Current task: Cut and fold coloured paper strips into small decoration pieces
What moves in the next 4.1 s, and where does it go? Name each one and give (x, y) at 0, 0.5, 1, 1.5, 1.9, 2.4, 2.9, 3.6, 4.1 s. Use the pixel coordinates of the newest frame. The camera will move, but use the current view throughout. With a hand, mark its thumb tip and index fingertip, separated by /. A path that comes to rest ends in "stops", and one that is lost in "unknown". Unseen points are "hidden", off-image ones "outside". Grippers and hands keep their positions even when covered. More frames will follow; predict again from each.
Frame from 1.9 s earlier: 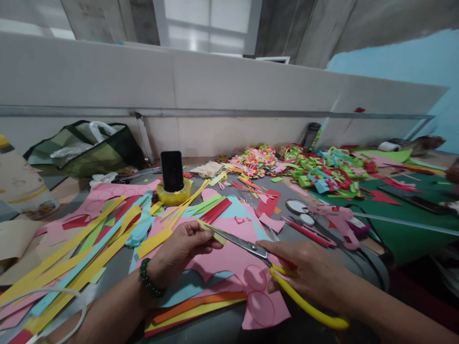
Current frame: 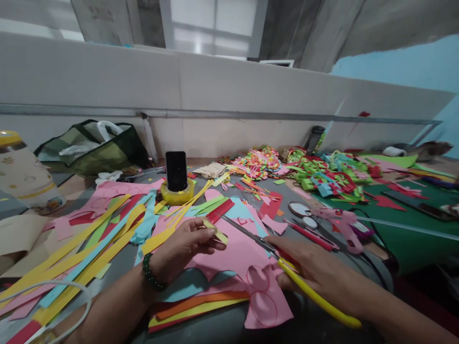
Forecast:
large scissors with yellow and red handles: (278, 254) (270, 262) (272, 234) (276, 238) stops
small pale yellow paper strip: (217, 231) (222, 243) (216, 231) (222, 235) (221, 231) (224, 226) (223, 230) (217, 235) (213, 235)
left hand: (220, 230)/(217, 235) (225, 241)/(221, 245) (219, 228)/(216, 235) (223, 233)/(222, 241) (223, 230)/(223, 239) (213, 221)/(216, 228) (211, 219)/(210, 224) (219, 228)/(220, 237) (209, 217)/(210, 229)
right hand: (275, 276)/(263, 241) (266, 290)/(253, 253) (272, 237)/(273, 234) (254, 243)/(250, 223) (225, 245)/(220, 232) (238, 227)/(237, 208) (245, 216)/(240, 217) (217, 236)/(223, 232) (219, 259)/(221, 241)

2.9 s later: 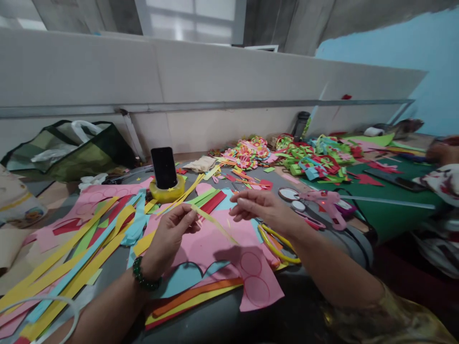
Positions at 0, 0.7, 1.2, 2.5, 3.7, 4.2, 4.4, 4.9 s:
small pale yellow paper strip: (213, 222) (207, 227) (204, 228) (214, 230) (206, 228) (208, 229) stops
left hand: (200, 212)/(199, 218) (209, 220)/(210, 229) (198, 211)/(200, 222) (210, 225)/(208, 228) (210, 223)/(206, 232) (206, 215)/(209, 224) (203, 214)/(207, 220) (208, 221)/(205, 230)
right hand: (233, 206)/(229, 207) (206, 229)/(214, 224) (211, 250)/(212, 233) (226, 233)/(224, 221) (214, 240)/(214, 224) (216, 238)/(215, 225) (218, 238)/(216, 226) (224, 230)/(214, 223)

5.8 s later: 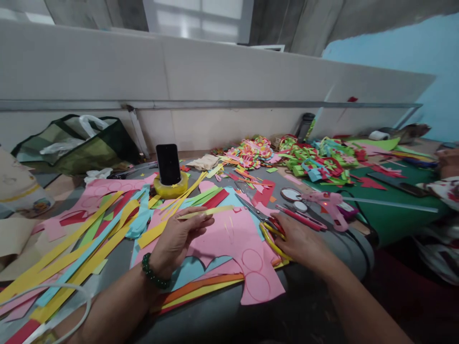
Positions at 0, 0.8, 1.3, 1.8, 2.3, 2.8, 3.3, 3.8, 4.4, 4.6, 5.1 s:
large scissors with yellow and red handles: (268, 222) (268, 258) (263, 254) (280, 221) (276, 228) stops
small pale yellow paper strip: (205, 212) (204, 211) (211, 212) (208, 212) (217, 233) (219, 232) (221, 226) (218, 227) (217, 230) (216, 233) (214, 227)
left hand: (208, 213)/(205, 210) (203, 214)/(199, 213) (208, 216)/(203, 216) (204, 210)/(201, 210) (224, 231)/(220, 234) (225, 233)/(225, 243) (222, 227)/(224, 238) (223, 229)/(220, 235) (224, 232)/(218, 237) (226, 237)/(219, 243) (219, 228)/(217, 231)
right hand: (279, 236)/(272, 220) (264, 291)/(258, 247) (256, 281)/(253, 255) (281, 227)/(280, 226) (247, 243)/(231, 239) (221, 244)/(224, 245) (221, 234)/(225, 240) (220, 234)/(223, 235) (222, 238)/(225, 233) (224, 241)/(226, 236) (278, 238)/(277, 231)

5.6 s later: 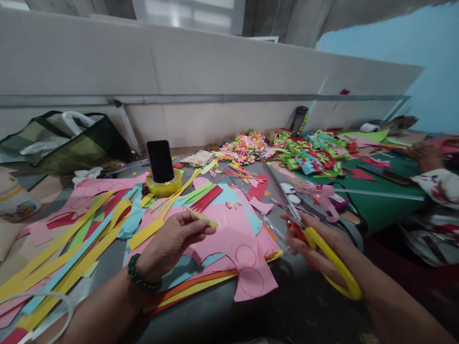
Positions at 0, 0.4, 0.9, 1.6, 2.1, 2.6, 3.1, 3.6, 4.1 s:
large scissors with yellow and red handles: (300, 226) (274, 253) (269, 253) (269, 253) (269, 252) (269, 252) (267, 253) (264, 253) (267, 230)
small pale yellow paper strip: (207, 220) (204, 220) (204, 223) (204, 222) (204, 223) (204, 223) (207, 227) (211, 231) (211, 229)
left hand: (211, 220)/(208, 223) (211, 221)/(208, 226) (212, 226)/(212, 228) (214, 225)/(213, 227) (214, 225)/(212, 228) (214, 228)/(210, 230) (215, 230)/(212, 231) (216, 231)/(215, 233) (218, 233)/(212, 238)
right hand: (292, 242)/(282, 221) (279, 315)/(259, 239) (270, 304)/(255, 242) (267, 300)/(255, 241) (267, 271)/(255, 239) (269, 267)/(256, 241) (271, 263)/(254, 242) (265, 262)/(254, 243) (262, 246)/(260, 226)

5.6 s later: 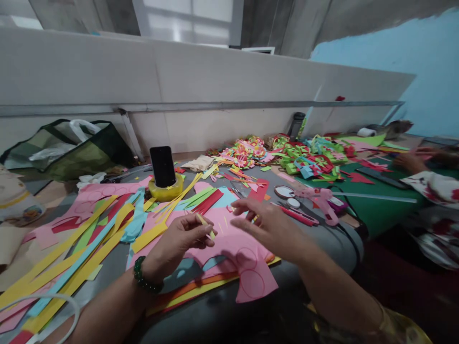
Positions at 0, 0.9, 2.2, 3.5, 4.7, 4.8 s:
small pale yellow paper strip: (207, 226) (213, 229) (205, 224) (208, 215) stops
left hand: (216, 228)/(214, 231) (212, 225)/(212, 227) (210, 218)/(207, 209) (200, 211)/(203, 216) (208, 222)/(209, 216) (206, 218)/(207, 216)
right hand: (236, 219)/(235, 208) (210, 240)/(206, 228) (211, 229)/(207, 228) (220, 220)/(219, 210) (221, 219)/(221, 219) (221, 220)/(221, 220)

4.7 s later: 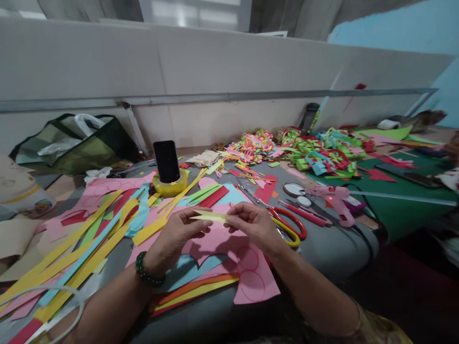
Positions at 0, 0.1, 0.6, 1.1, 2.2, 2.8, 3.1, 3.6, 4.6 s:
large scissors with yellow and red handles: (268, 209) (268, 209) (268, 209) (268, 209) (268, 209) (268, 209) (268, 209) (268, 209) (280, 207)
small pale yellow paper strip: (211, 217) (211, 216) (213, 224) (212, 233) (213, 225) (200, 217) (215, 249) (226, 240) (220, 229)
left hand: (213, 221)/(214, 215) (211, 217)/(211, 215) (212, 216)/(208, 225) (210, 214)/(212, 224) (215, 222)/(211, 228) (210, 220)/(215, 220) (207, 242)/(230, 234) (212, 215)/(219, 222) (216, 221)/(216, 226)
right hand: (226, 219)/(226, 218) (226, 220)/(226, 219) (215, 233)/(215, 237) (218, 243)/(222, 243) (230, 230)/(231, 216) (256, 219)/(254, 238) (220, 245)/(215, 255) (230, 253)/(238, 262) (283, 212)/(281, 198)

